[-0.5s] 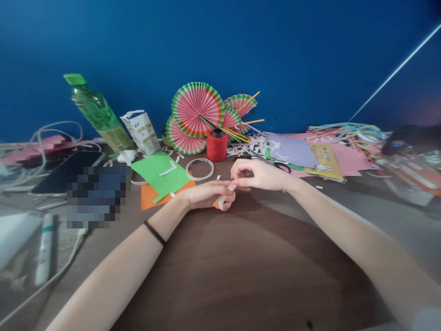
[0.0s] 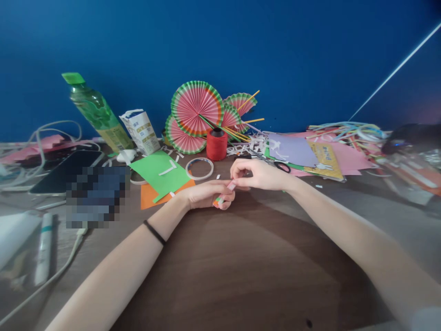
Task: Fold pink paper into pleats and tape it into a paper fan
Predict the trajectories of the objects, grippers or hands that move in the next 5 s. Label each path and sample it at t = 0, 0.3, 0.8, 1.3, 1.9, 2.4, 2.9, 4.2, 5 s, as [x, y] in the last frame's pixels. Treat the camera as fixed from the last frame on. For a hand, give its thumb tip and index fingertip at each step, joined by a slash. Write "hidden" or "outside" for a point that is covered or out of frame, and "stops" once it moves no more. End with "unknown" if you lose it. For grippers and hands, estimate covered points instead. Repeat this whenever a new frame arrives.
left hand: [234, 193]/[234, 192] [235, 193]/[230, 191] [236, 183]/[236, 191] [236, 183]/[232, 190] [237, 187]/[249, 191] [237, 189]/[249, 192] [235, 192]/[247, 190] [238, 191]/[232, 194] [238, 192]/[233, 195]
right hand: [234, 184]/[239, 183] [234, 184]/[239, 183] [236, 178]/[236, 180] [235, 181]/[239, 180] [238, 178]/[231, 176] [235, 182]/[236, 185] [236, 175]/[230, 174] [230, 182]/[230, 187] [230, 182]/[230, 188]

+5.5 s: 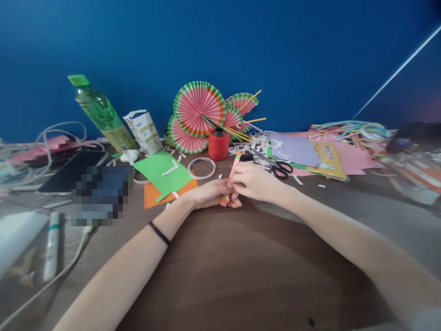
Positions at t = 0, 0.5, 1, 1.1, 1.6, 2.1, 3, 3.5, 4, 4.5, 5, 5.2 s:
pink pleated paper fan with green and orange edge: [230, 180] [231, 180] [230, 180] [230, 180] [230, 180] [230, 180] [230, 179] [229, 181] [230, 179] [230, 174] [228, 174] [226, 170]
left hand: [240, 192]/[235, 196] [239, 192]/[234, 194] [239, 191]/[234, 194] [240, 191]/[234, 194] [238, 190]/[235, 192] [239, 190]/[234, 192] [241, 190]/[234, 191] [234, 180]/[239, 188] [236, 182]/[238, 189] [232, 184]/[229, 185] [231, 186]/[235, 181] [235, 185]/[237, 174]
right hand: [232, 183]/[233, 188] [232, 183]/[232, 189] [232, 183]/[233, 189] [232, 183]/[231, 188] [232, 183]/[231, 186] [232, 183]/[231, 187] [234, 179]/[234, 184] [236, 167]/[239, 169] [233, 176]/[233, 179] [259, 146]/[258, 146] [247, 159]/[245, 160] [233, 175]/[230, 177]

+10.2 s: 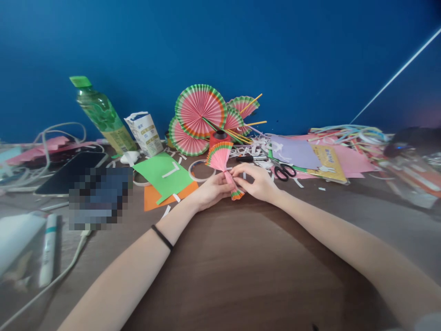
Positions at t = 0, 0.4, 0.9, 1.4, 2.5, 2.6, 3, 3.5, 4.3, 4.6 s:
pink pleated paper fan with green and orange edge: [225, 171] [225, 171] [224, 170] [225, 171] [227, 172] [227, 172] [229, 173] [232, 175] [235, 174] [233, 171]
left hand: [240, 187]/[237, 179] [238, 187]/[235, 179] [238, 185]/[237, 178] [239, 185]/[238, 177] [234, 188]/[240, 181] [234, 189]/[241, 181] [235, 189]/[242, 185] [237, 192]/[241, 189] [236, 177]/[241, 183] [232, 173]/[234, 181]
right hand: [236, 178]/[233, 180] [237, 179]/[236, 182] [239, 177]/[239, 179] [236, 177]/[236, 177] [271, 160]/[267, 163] [269, 158]/[263, 162] [239, 174]/[242, 175] [231, 182]/[238, 180] [233, 174]/[235, 173] [234, 176]/[236, 168]

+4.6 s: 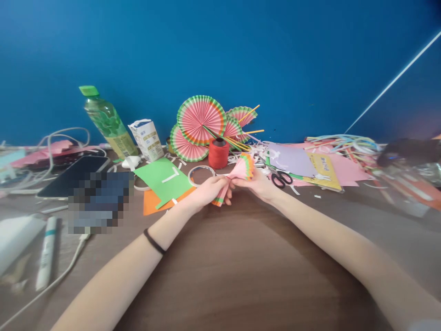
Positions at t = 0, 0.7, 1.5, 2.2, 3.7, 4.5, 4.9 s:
pink pleated paper fan with green and orange edge: [232, 177] [231, 173] [225, 174] [221, 179] stops
left hand: [231, 180]/[232, 188] [225, 179]/[223, 190] [218, 175]/[216, 186] [219, 173]/[224, 180] [228, 177]/[232, 176] [226, 177]/[230, 175] [225, 175]/[230, 172]
right hand: [233, 183]/[234, 175] [237, 170]/[242, 160] [233, 178]/[239, 173] [233, 179]/[236, 176] [232, 185]/[234, 180] [233, 187]/[231, 178] [232, 189]/[229, 180]

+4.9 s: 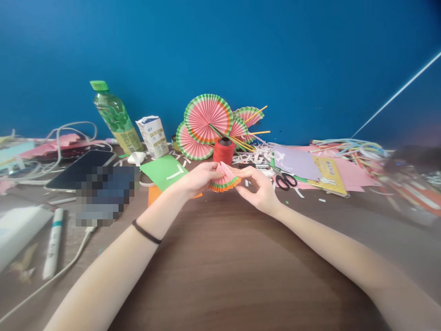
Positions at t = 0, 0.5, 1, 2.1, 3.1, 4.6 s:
pink pleated paper fan with green and orange edge: [224, 178] [223, 177] [222, 180] [234, 195] [232, 188] [237, 189]
left hand: [232, 174]/[235, 172] [231, 173]/[233, 172] [228, 166]/[228, 170] [242, 193]/[241, 163] [242, 196]/[243, 190] [243, 190]/[237, 199]
right hand: [238, 188]/[235, 179] [234, 190]/[231, 178] [229, 194]/[226, 184] [238, 180]/[238, 186] [238, 176]/[239, 179] [242, 172]/[250, 189]

